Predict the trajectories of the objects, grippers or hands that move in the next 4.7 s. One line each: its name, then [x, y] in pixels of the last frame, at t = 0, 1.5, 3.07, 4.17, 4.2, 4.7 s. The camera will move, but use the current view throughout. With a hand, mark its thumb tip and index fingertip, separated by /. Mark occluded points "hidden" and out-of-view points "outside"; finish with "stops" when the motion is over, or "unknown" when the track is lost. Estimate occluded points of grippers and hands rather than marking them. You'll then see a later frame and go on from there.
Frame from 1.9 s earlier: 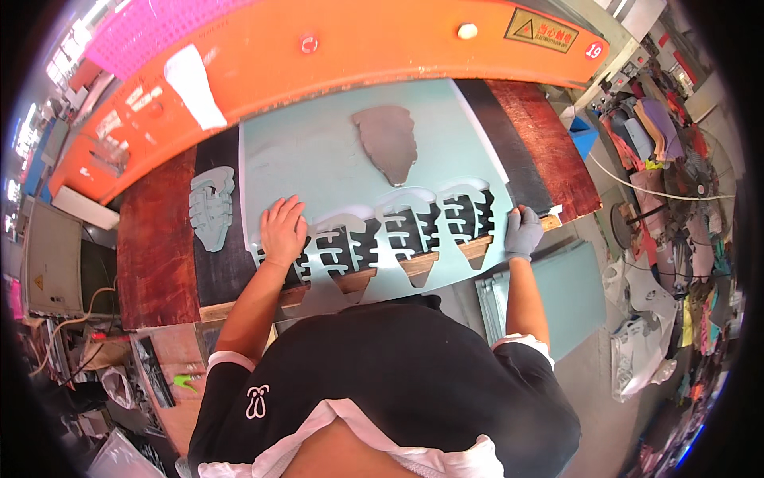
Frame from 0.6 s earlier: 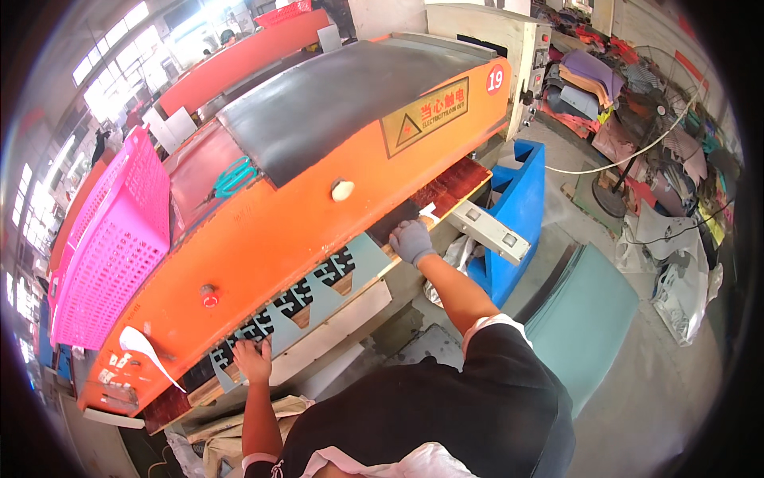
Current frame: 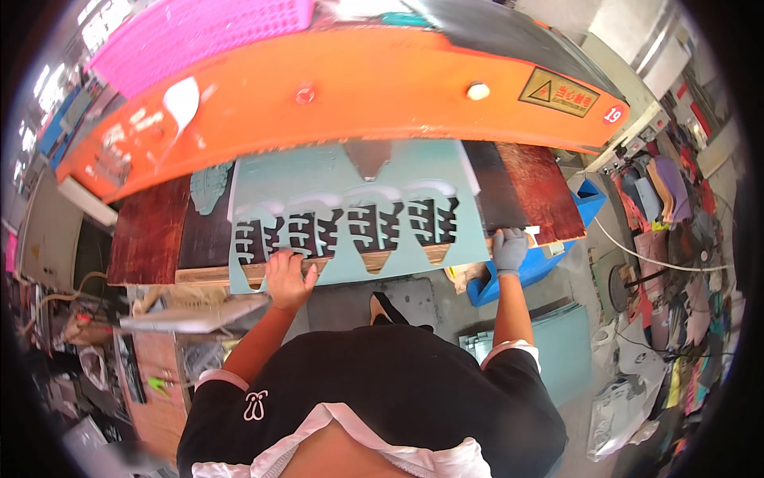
grey metal cutting die: [368, 155] [386, 243] [441, 244] [436, 254] stops
large teal sheet with cutouts: [355, 203] [353, 260] hidden [358, 258] [358, 259] [359, 297]
red wooden sliding press table: [352, 209] [345, 279] [345, 279] [345, 279] [350, 279] [360, 281]
left hand: [313, 264]/[299, 255] [354, 302]/[358, 280] unknown
right hand: [496, 230]/[499, 234] [369, 259]/[397, 223] [421, 260]/[442, 229] [503, 342]/[510, 340] [503, 341]/[509, 340] [492, 329]/[498, 324]

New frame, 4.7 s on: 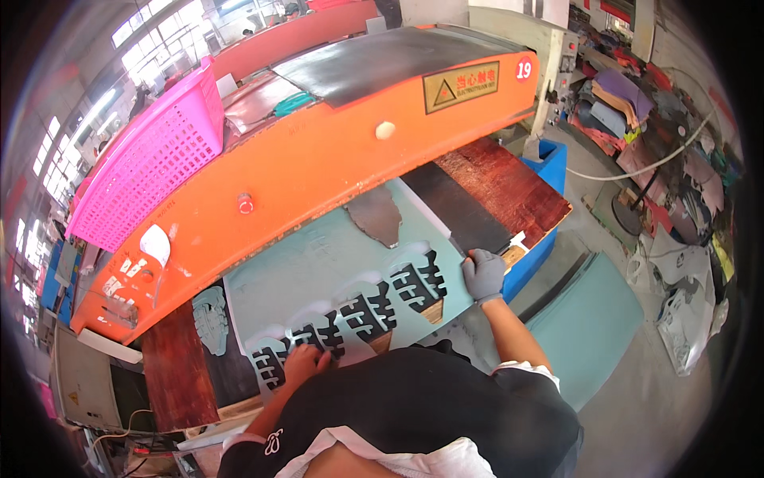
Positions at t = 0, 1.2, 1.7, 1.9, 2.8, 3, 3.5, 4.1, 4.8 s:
grey metal cutting die: [375, 215] [375, 215] [375, 215] [372, 217] [444, 195] [473, 210] [474, 216] stops
large teal sheet with cutouts: [334, 275] [350, 312] [338, 295] [322, 280] [323, 261] [325, 262] [327, 270] [334, 285] [295, 285]
red wooden sliding press table: [346, 281] [356, 295] [350, 303] [347, 302] [343, 295] stops
left hand: [323, 351]/[315, 353] [307, 358]/[302, 359] [326, 368]/[320, 369] [332, 372]/[325, 373] [333, 376]/[325, 377] [330, 376]/[322, 376] [329, 400]/[324, 380] [359, 418]/[355, 400] [252, 349]/[273, 349]
right hand: [466, 259]/[470, 254] [455, 264]/[459, 265] [463, 256]/[469, 255] [395, 241]/[408, 211] [444, 204]/[453, 192] [471, 230]/[483, 208] [460, 273]/[461, 260] [500, 315]/[501, 298] [284, 370]/[260, 349]

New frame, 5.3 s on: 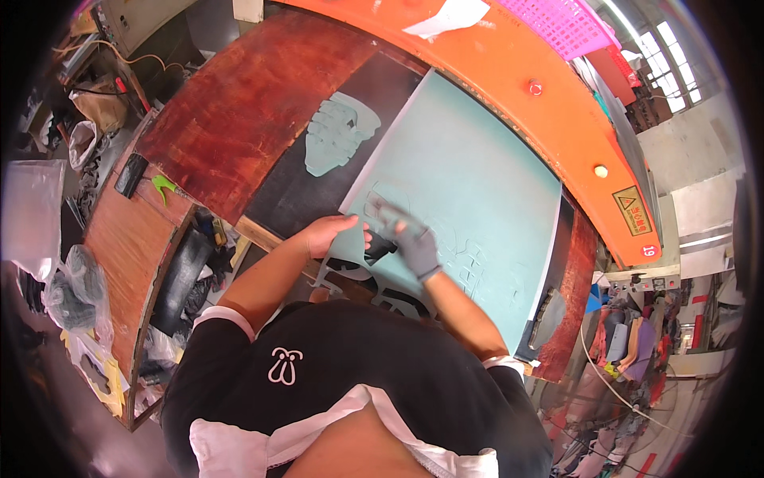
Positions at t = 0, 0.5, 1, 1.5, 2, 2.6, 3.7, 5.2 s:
large teal sheet with cutouts: [451, 209] [446, 224] [461, 219] [463, 224] [464, 216] [454, 220] [472, 228] [472, 226]
bunch of teal cut pieces: [384, 213] [457, 133] [421, 241] [421, 250] [423, 249] [517, 159] [464, 280] [591, 225]
left hand: [355, 216]/[366, 228] [355, 225]/[360, 234] [353, 225]/[354, 220] [404, 258]/[402, 263] [407, 257]/[419, 262] [405, 259]/[408, 269] [428, 288]/[423, 271] [447, 282]/[447, 295]
right hand: [398, 224]/[399, 221] [503, 107]/[496, 108] [434, 257]/[433, 247] [424, 267]/[427, 257] [420, 288]/[430, 260] [545, 162]/[537, 167] [466, 302]/[472, 297] [602, 240]/[597, 235]

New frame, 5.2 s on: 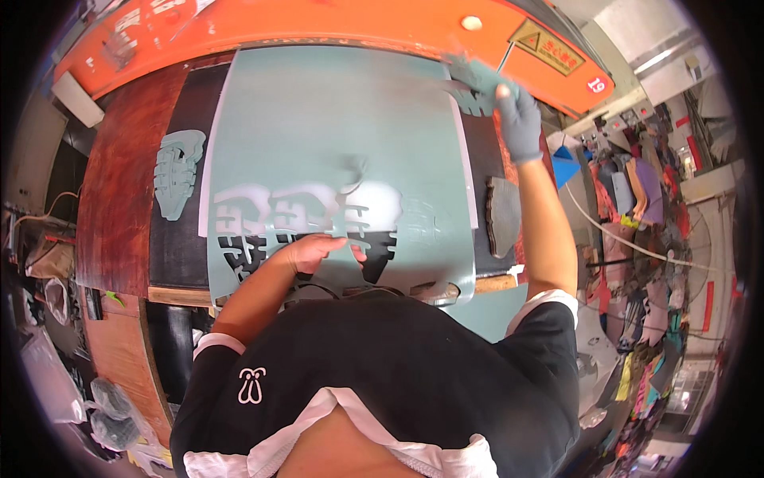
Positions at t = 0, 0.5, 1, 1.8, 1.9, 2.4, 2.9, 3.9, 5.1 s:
large teal sheet with cutouts: [340, 167] [354, 178] [355, 170] [348, 167] [347, 166] [346, 176] [350, 169] stops
bunch of teal cut pieces: [474, 84] [426, 228] [421, 225] [488, 100] [487, 92] [439, 76] [477, 201] [504, 176] [510, 68]
left hand: [345, 239]/[360, 250] [364, 260]/[356, 237] [398, 241]/[410, 248] [404, 241]/[414, 249] [405, 241]/[415, 249] [414, 247]/[403, 251] [399, 201]/[401, 183] [427, 237]/[437, 219] [423, 243]/[436, 225]
right hand: [499, 93]/[494, 91] [437, 245]/[441, 236] [427, 276]/[431, 247] [517, 83]/[515, 89] [517, 77]/[517, 84] [456, 60]/[464, 60] [505, 207]/[506, 196] [532, 169]/[532, 170] [534, 50]/[533, 51]

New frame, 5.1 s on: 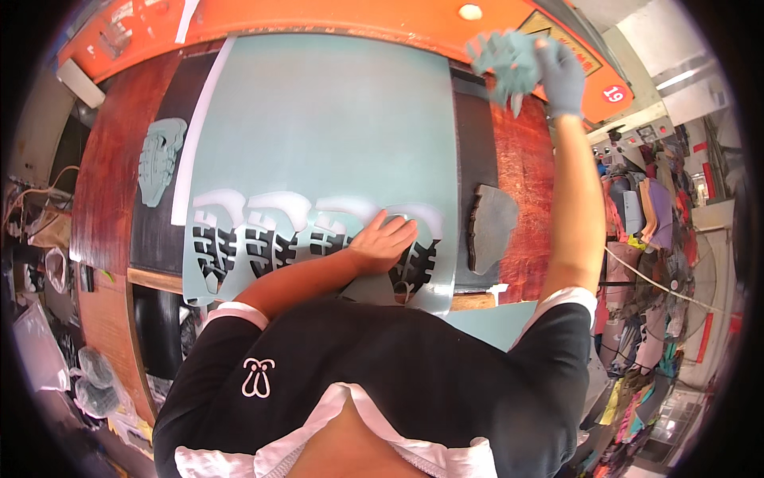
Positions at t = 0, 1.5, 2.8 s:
large teal sheet with cutouts: [325, 165] [256, 183] [306, 166]
bunch of teal cut pieces: [507, 62] [256, 236] [162, 158]
left hand: [398, 249]/[413, 231] [236, 246]/[232, 230] [210, 248]/[202, 229]
right hand: [536, 42]/[537, 46] [257, 203]/[261, 187] [427, 232]/[447, 225]

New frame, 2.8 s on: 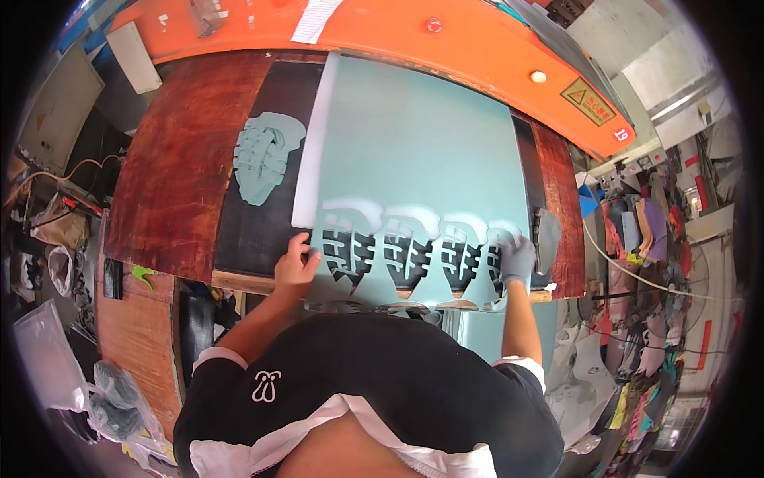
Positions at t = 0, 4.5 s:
large teal sheet with cutouts: [420, 185] [433, 202]
right hand: [503, 244]/[516, 239] [512, 276]/[514, 279]

